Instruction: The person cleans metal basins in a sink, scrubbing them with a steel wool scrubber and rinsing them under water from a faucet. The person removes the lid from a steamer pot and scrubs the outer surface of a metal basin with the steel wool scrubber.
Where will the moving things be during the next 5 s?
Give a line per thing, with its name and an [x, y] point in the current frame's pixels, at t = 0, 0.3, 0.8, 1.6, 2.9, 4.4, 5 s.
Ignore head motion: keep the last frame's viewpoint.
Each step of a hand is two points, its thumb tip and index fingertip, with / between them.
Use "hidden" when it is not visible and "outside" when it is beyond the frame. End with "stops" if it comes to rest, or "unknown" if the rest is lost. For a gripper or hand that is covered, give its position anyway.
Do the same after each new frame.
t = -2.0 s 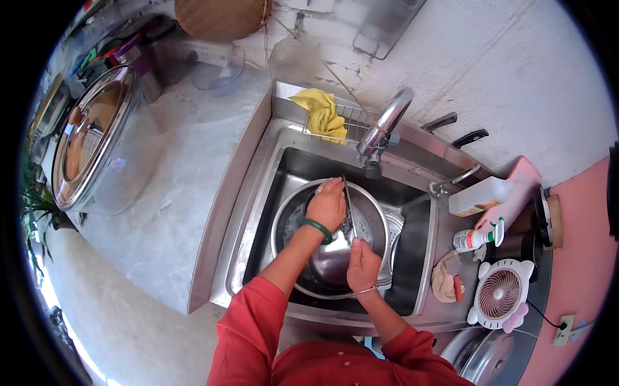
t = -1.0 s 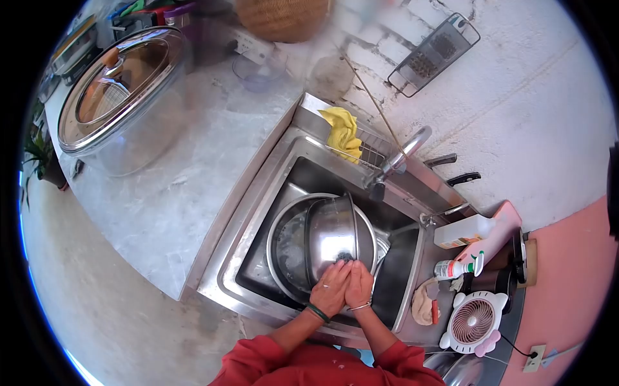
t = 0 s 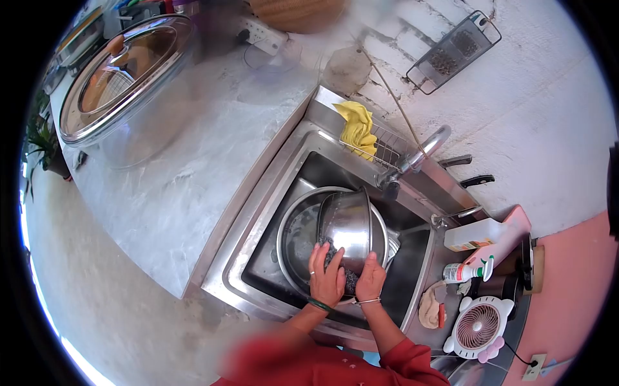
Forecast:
stainless steel basin: [345, 234] [344, 233] [346, 238] [346, 234] [345, 248] [351, 241] [346, 233]
steel wool scrubber: [339, 267] [339, 271] [351, 190] hidden [376, 196] [352, 197] [361, 223]
left hand: [341, 268]/[340, 250] [341, 271]/[336, 253] [343, 184]/[336, 189] [367, 236]/[371, 213] [371, 196]/[370, 192] [346, 190]/[347, 189] [364, 252]/[371, 230]
right hand: [371, 255]/[360, 266] [368, 258]/[359, 268] [371, 257]/[367, 275] [367, 274]/[359, 278] [339, 291]/[343, 293] [356, 268]/[351, 272] [356, 285]/[349, 289]

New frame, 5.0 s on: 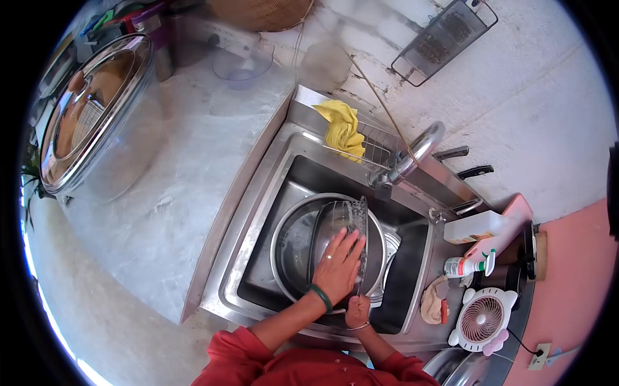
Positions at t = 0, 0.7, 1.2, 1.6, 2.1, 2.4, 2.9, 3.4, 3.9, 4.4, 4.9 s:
stainless steel basin: [339, 241] [341, 252] [342, 244] [341, 247] [341, 257] [341, 249] [338, 247] [339, 258] [343, 250] [344, 263] [341, 259]
steel wool scrubber: [351, 234] [353, 238] [355, 242] [354, 247] [354, 254] [353, 258] [332, 257] [350, 204] [349, 209] [347, 215] [347, 209]
left hand: [357, 263]/[363, 241] [350, 204]/[349, 202] [358, 262]/[366, 242] [358, 262]/[362, 238] [354, 201]/[352, 202] [352, 276]/[365, 254] [336, 273]/[339, 252] [342, 200]/[338, 203] [362, 275]/[360, 252] [348, 223]/[348, 211] [340, 208]/[342, 201]
right hand: [352, 295]/[346, 298] [356, 293]/[351, 308] [356, 296]/[347, 306] [358, 300]/[348, 306] [354, 302]/[345, 295] [354, 305]/[344, 294] [351, 258]/[348, 263] [358, 306]/[357, 303] [371, 251]/[356, 260] [367, 255]/[361, 262] [362, 257]/[363, 263]

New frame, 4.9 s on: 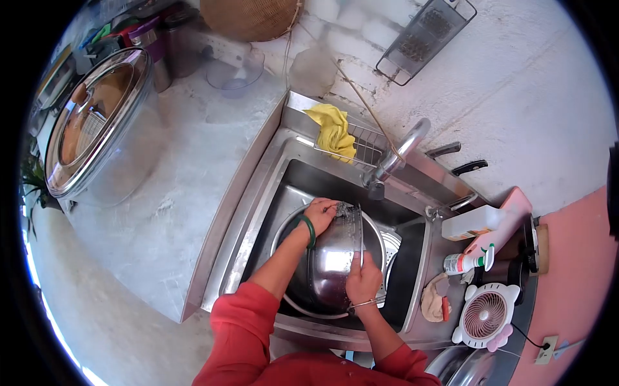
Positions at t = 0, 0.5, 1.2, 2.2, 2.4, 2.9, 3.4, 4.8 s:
steel wool scrubber: [341, 209] [306, 272] [355, 204] [333, 223] [349, 204] [333, 206] [330, 280] [286, 306]
left hand: [334, 208]/[337, 202] [315, 273]/[309, 255] [350, 204]/[347, 203] [343, 233]/[343, 214] [346, 204]/[346, 205] [326, 207]/[328, 202] [335, 301]/[343, 289] [289, 287]/[281, 277]
right hand: [356, 255]/[358, 260] [359, 259]/[358, 271] [352, 303]/[352, 299] [358, 284]/[358, 290] [359, 294]/[359, 305] [363, 300]/[359, 301] [376, 279]/[368, 292] [380, 280]/[390, 279]

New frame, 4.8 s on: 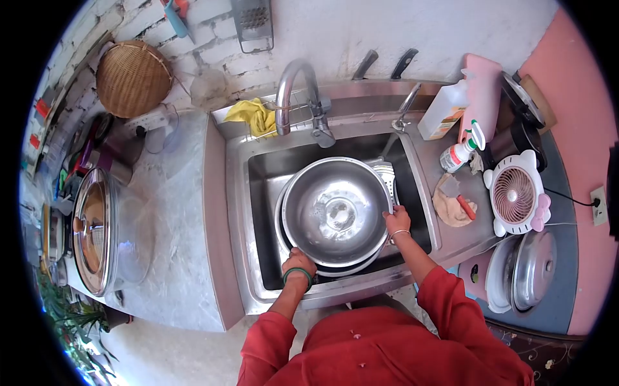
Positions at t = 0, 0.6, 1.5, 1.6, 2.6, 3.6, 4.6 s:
stainless steel basin: [338, 211] [337, 215] [325, 222] [325, 220] [327, 220] [333, 215] [324, 233]
left hand: [306, 260]/[295, 255] [309, 253]/[291, 252] [290, 252]/[278, 255] [290, 251]/[278, 255] [300, 254]/[301, 256] [282, 236]/[290, 230] [263, 258]/[262, 251]
right hand: [385, 212]/[395, 207] [383, 216]/[397, 200] [347, 195]/[345, 178] [369, 207]/[377, 189] [380, 219]/[383, 188] [391, 242]/[386, 237] [385, 248]/[383, 245]

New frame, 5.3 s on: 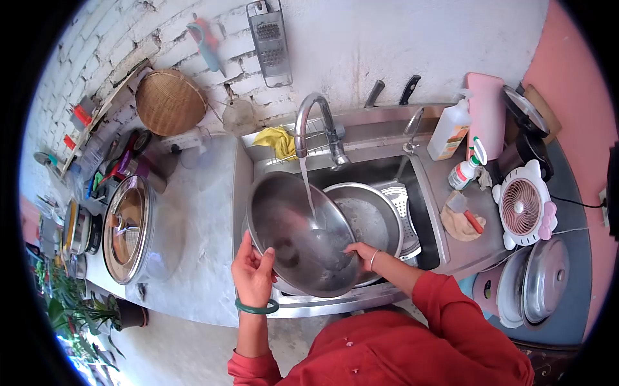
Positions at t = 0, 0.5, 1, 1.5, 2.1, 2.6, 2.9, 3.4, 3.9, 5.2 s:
stainless steel basin: [301, 234] [284, 209] [310, 208] [332, 223] [321, 254] [301, 212] [289, 213] [317, 223] [319, 246] [354, 229]
left hand: [270, 251]/[256, 230] [261, 274]/[244, 263] [305, 261]/[301, 262] [340, 271]/[338, 273] [272, 257]/[272, 260] [274, 254]/[259, 220] [266, 272]/[246, 255] [299, 281]/[295, 281] [269, 255]/[267, 253] [290, 247]/[285, 241]
right hand: [344, 251]/[339, 253] [333, 192]/[333, 192] [347, 181]/[345, 167] [334, 196]/[340, 182] [376, 229]/[375, 232] [334, 228]/[328, 230] [334, 209]/[332, 204] [360, 194]/[360, 187] [370, 230]/[370, 233] [402, 247]/[412, 241]

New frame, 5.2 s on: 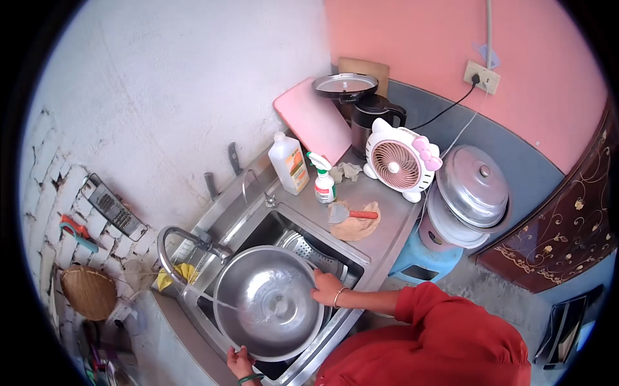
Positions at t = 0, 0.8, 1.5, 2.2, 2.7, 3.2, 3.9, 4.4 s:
stainless steel basin: [269, 302] [261, 314] [219, 319] [228, 324] [243, 319] [249, 311] [220, 305] [236, 329]
left hand: [241, 346]/[236, 344] [209, 307]/[220, 302] [215, 335]/[210, 334] [261, 362]/[245, 350] [259, 359]/[249, 342] [243, 337]/[240, 335] [201, 322]/[199, 320] [252, 376]/[240, 354]
right hand: [314, 288]/[319, 276] [266, 301]/[251, 295] [234, 295]/[220, 285] [230, 291]/[227, 294] [273, 287]/[262, 297] [298, 285]/[295, 291] [256, 271]/[248, 277] [268, 300]/[259, 304]

